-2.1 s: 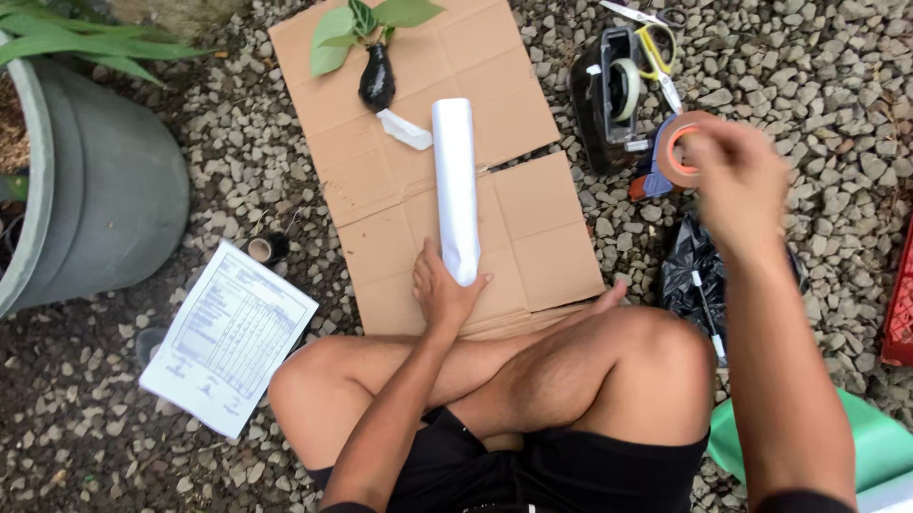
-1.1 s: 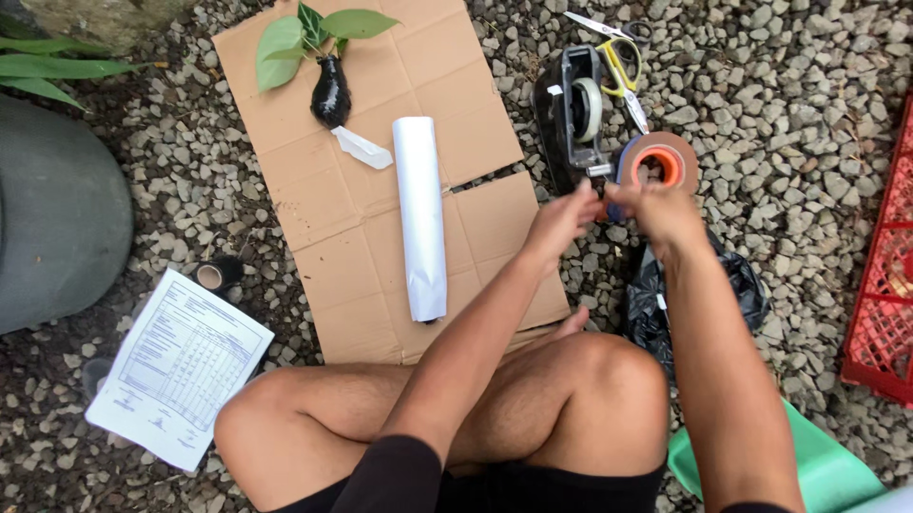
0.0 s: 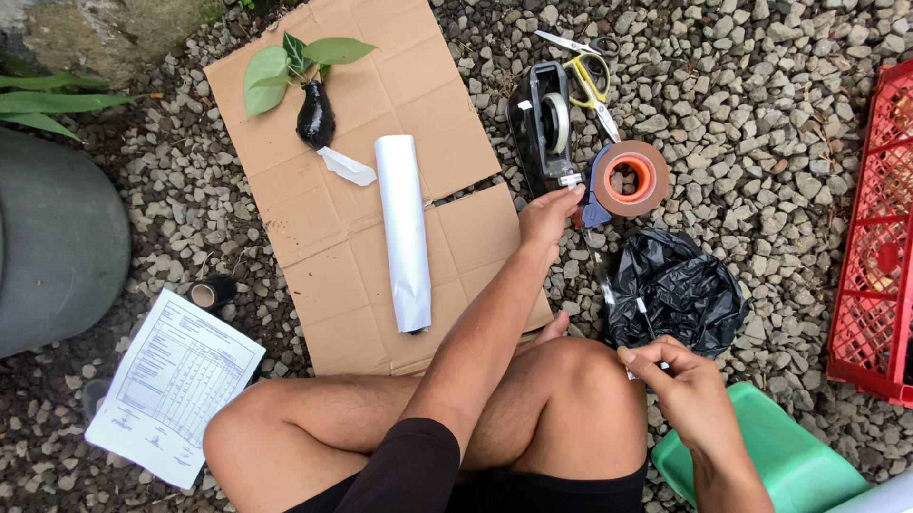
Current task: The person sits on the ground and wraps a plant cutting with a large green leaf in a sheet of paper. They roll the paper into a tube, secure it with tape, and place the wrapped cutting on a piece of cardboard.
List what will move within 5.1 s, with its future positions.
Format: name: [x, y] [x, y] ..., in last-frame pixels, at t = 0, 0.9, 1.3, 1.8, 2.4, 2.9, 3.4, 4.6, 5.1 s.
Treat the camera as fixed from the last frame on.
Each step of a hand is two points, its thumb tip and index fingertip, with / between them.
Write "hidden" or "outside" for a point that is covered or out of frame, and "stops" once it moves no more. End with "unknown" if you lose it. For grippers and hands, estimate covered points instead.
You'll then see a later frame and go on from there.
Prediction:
white rolled paper tube: [404, 232] [404, 232] [404, 232] [404, 232] [404, 232] [404, 232] [404, 218] [318, 269] [263, 364]
left hand: [581, 190]/[576, 191] [571, 201]/[563, 204] [489, 225]/[491, 219] [391, 303]/[390, 302] [403, 304]/[405, 302] [412, 305]/[397, 304] [441, 287]/[396, 288] [353, 375]/[413, 336] outside/[416, 422]
right hand: [627, 358]/[623, 366] [630, 333]/[625, 336] [644, 363]/[645, 369] [533, 324]/[544, 330] [547, 315]/[554, 318] [550, 316]/[561, 320] [556, 313]/[563, 318] [577, 343]/[609, 329] [525, 340]/[553, 332]

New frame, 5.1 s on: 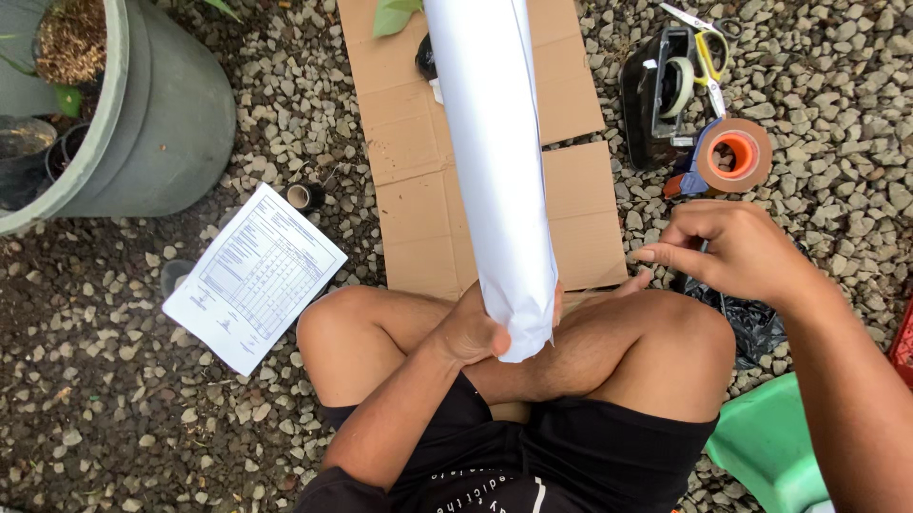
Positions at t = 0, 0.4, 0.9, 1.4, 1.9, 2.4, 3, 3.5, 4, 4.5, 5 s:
white rolled paper tube: [495, 171] [514, 174] [473, 159] [499, 158] [524, 186] [540, 165] [557, 161] [551, 163] [563, 159] [588, 145] [579, 138]
left hand: [499, 343]/[557, 291] [540, 361]/[551, 284] [506, 304]/[536, 253] [555, 342]/[567, 268] [552, 393]/[585, 328] [548, 361]/[575, 292] [545, 347]/[570, 289] [547, 345]/[570, 296] [569, 343]/[578, 278] [575, 339]/[576, 263] [588, 323]/[589, 263]
right hand: [648, 255]/[673, 254] [658, 255]/[686, 255] [687, 280]/[737, 276] [746, 305]/[795, 296] [687, 305]/[722, 296] [677, 300]/[713, 296] [638, 304]/[670, 302] [617, 292]/[643, 292] [625, 284]/[638, 289] [637, 289]/[656, 304] [637, 298]/[647, 325]

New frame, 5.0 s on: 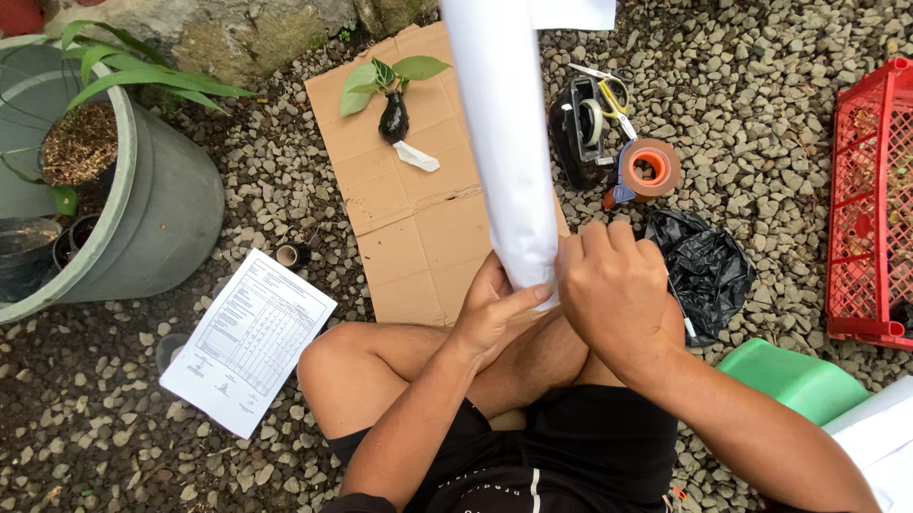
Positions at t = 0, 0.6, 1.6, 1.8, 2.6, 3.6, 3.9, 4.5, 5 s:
white rolled paper tube: [506, 148] [463, 161] [502, 161] [495, 160] [440, 153] [394, 169] [372, 179] [245, 253] [373, 226]
left hand: [545, 284]/[539, 246] [522, 310]/[536, 262] [525, 315]/[531, 265] [522, 314]/[531, 269] [544, 314]/[542, 287] [530, 333]/[545, 269] [522, 339]/[547, 265] [451, 346]/[453, 279] [479, 337]/[470, 296]
right hand: [571, 247]/[583, 264] [573, 262]/[608, 259] [571, 275]/[605, 266] [567, 278]/[603, 268] [554, 306]/[573, 288] [547, 325]/[566, 249] [552, 313]/[538, 249] [548, 300]/[539, 292] [750, 268]/[762, 270]

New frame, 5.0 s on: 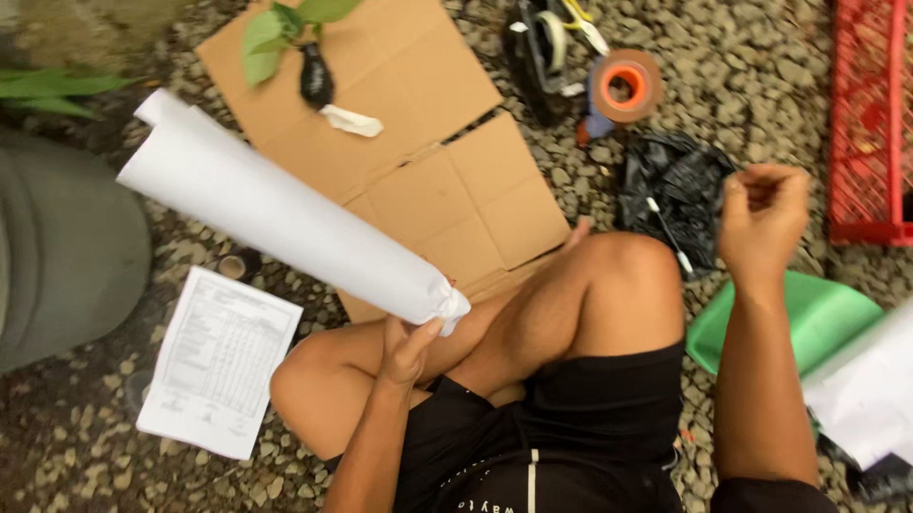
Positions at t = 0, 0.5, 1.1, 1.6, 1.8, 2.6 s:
white rolled paper tube: [292, 221] [468, 169] [453, 191] [471, 213] [465, 216] [454, 216]
black and white pen: [669, 235] [666, 218] [676, 202] [685, 188] [685, 183] [706, 163]
left hand: [441, 322]/[427, 272] [531, 325]/[514, 286] [529, 332]/[515, 303] [538, 344]/[511, 298] [535, 345]/[508, 300] [531, 347]/[511, 315]
right hand: [737, 186]/[750, 186] [670, 241]/[680, 232] [664, 227]/[673, 221] [671, 206]/[669, 213] [675, 202]/[669, 208] [688, 189]/[677, 190]

